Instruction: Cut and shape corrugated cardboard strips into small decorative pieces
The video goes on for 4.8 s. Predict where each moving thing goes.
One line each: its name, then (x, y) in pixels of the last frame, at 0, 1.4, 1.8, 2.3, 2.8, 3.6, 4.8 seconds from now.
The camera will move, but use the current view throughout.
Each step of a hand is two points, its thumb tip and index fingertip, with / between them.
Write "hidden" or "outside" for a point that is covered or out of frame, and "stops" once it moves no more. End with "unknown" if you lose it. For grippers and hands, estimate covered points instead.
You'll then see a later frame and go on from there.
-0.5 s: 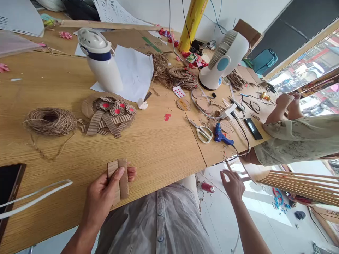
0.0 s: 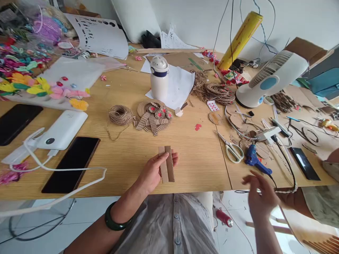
corrugated cardboard strip: (169, 164) (182, 140) (183, 138) (182, 133) (182, 133) (186, 136) (187, 135)
plain cardboard strip: (163, 164) (213, 132) (214, 133) (215, 130) (219, 136) stops
left hand: (170, 152)/(174, 150) (182, 129)/(188, 129) (187, 130)/(189, 131) (183, 125)/(186, 124) (184, 126)/(185, 122) (185, 125)/(185, 123) (181, 124)/(182, 123)
right hand: (251, 177)/(250, 171) (219, 138)/(218, 135) (221, 139)/(220, 136) (216, 135)/(214, 130) (194, 131)/(190, 133) (184, 131)/(182, 132) (185, 131)/(183, 132)

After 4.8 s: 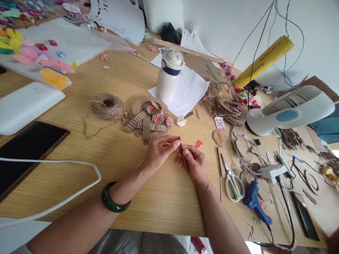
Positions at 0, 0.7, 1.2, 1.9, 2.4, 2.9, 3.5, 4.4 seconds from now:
corrugated cardboard strip: (184, 155) (186, 163) (190, 153) (191, 157) (187, 152) (186, 153) (188, 148) (187, 209)
left hand: (181, 141)/(182, 139) (188, 155)/(190, 150) (186, 159)/(196, 148) (185, 160)/(191, 148) (186, 156)/(185, 158) (183, 153)/(183, 159) (189, 154)/(187, 158) (182, 213)/(182, 220)
right hand: (183, 150)/(180, 150) (197, 148)/(191, 154) (191, 155)/(189, 159) (192, 155)/(191, 162) (188, 158)/(187, 163) (189, 155)/(188, 162) (191, 153)/(188, 155) (198, 217)/(192, 216)

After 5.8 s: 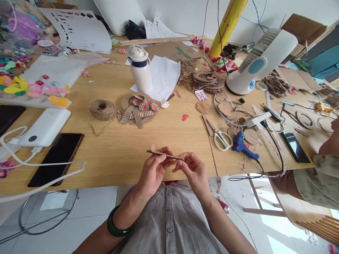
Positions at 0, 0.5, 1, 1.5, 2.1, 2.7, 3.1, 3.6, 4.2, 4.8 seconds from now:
corrugated cardboard strip: (165, 155) (182, 154) (176, 160) (174, 155) (170, 160) (172, 158) (175, 160) (177, 159) (174, 158) (172, 157)
left hand: (165, 155)/(169, 149) (178, 167)/(178, 176) (175, 160)/(176, 164) (173, 161)/(173, 167) (178, 163)/(176, 170) (176, 161)/(175, 169) (174, 158)/(172, 170) (173, 158)/(172, 171) (173, 157)/(170, 170) (173, 157)/(170, 169)
right hand: (178, 161)/(180, 159) (192, 155)/(194, 151) (177, 164)/(177, 158) (180, 163)/(179, 158) (181, 161)/(179, 169) (175, 165)/(175, 164) (180, 159)/(178, 166) (183, 156)/(179, 165) (180, 155)/(177, 162) (180, 155)/(176, 160)

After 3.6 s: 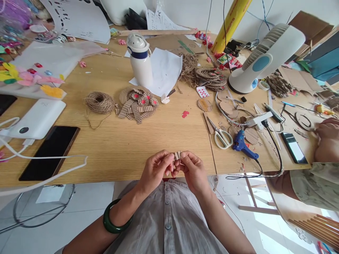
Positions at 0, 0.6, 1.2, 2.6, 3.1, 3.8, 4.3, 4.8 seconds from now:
left hand: (173, 155)/(172, 169) (172, 154)/(169, 167) (173, 154)/(169, 166) (173, 157)/(168, 171) (173, 158)/(169, 173) (173, 158)/(170, 169) (174, 163)/(174, 173) (175, 164)/(181, 169)
right hand: (183, 153)/(179, 162) (180, 152)/(176, 160) (180, 152)/(175, 157) (178, 155)/(178, 164) (182, 152)/(181, 159) (184, 151)/(183, 158) (180, 152)/(180, 157) (181, 160)/(178, 159)

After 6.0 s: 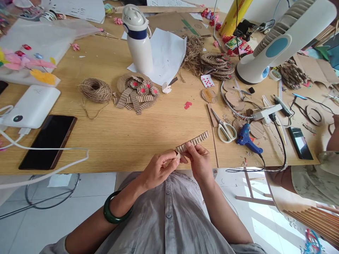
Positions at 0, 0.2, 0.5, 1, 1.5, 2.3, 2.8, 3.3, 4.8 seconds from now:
corrugated cardboard strip: (191, 143) (193, 143) (197, 138) (183, 141) (180, 142) (243, 146) (245, 168) (202, 156) (182, 152)
thin brown paper layer: hidden hidden (172, 152) (169, 143) (170, 144) (196, 143) hidden hidden hidden
left hand: (181, 158)/(181, 169) (180, 152)/(179, 159) (174, 146)/(177, 151) (180, 145)/(174, 149) (178, 146)/(171, 156) (200, 142)/(203, 139) (239, 163)/(241, 167) (196, 152)/(194, 157) (181, 148)/(184, 148)
right hand: (187, 142)/(186, 151) (183, 145)/(183, 151) (192, 139)/(188, 142) (180, 151)/(178, 156) (180, 154)/(178, 160) (237, 153)/(232, 149) (247, 172)/(237, 172) (203, 163)/(199, 170) (212, 186)/(207, 190)

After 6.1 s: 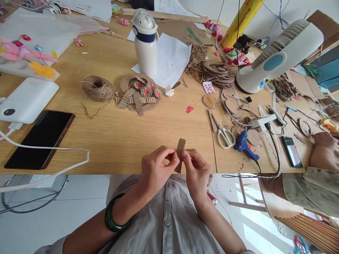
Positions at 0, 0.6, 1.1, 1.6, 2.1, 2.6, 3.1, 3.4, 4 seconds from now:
corrugated cardboard strip: (180, 154) (174, 150) (175, 150) (173, 145) (171, 146) (174, 145) (174, 146) (167, 143) (166, 142)
white-handled scissors: (222, 133) (223, 132) (227, 135) (201, 174) (200, 174) (197, 172) (191, 171) (186, 166) (184, 170)
left hand: (175, 153)/(176, 156) (178, 152)/(179, 146) (177, 152)/(180, 151) (173, 147)/(177, 143) (171, 146)/(175, 144) (172, 147)/(177, 147) (173, 147)/(175, 154) (170, 145)/(170, 147) (169, 144)/(169, 143)
right hand: (183, 152)/(179, 157) (221, 138)/(219, 131) (229, 138)/(228, 128) (220, 189)/(194, 163) (212, 182)/(194, 162) (211, 184)/(189, 161) (198, 177)/(184, 159) (196, 171)/(182, 163) (183, 174)/(180, 157)

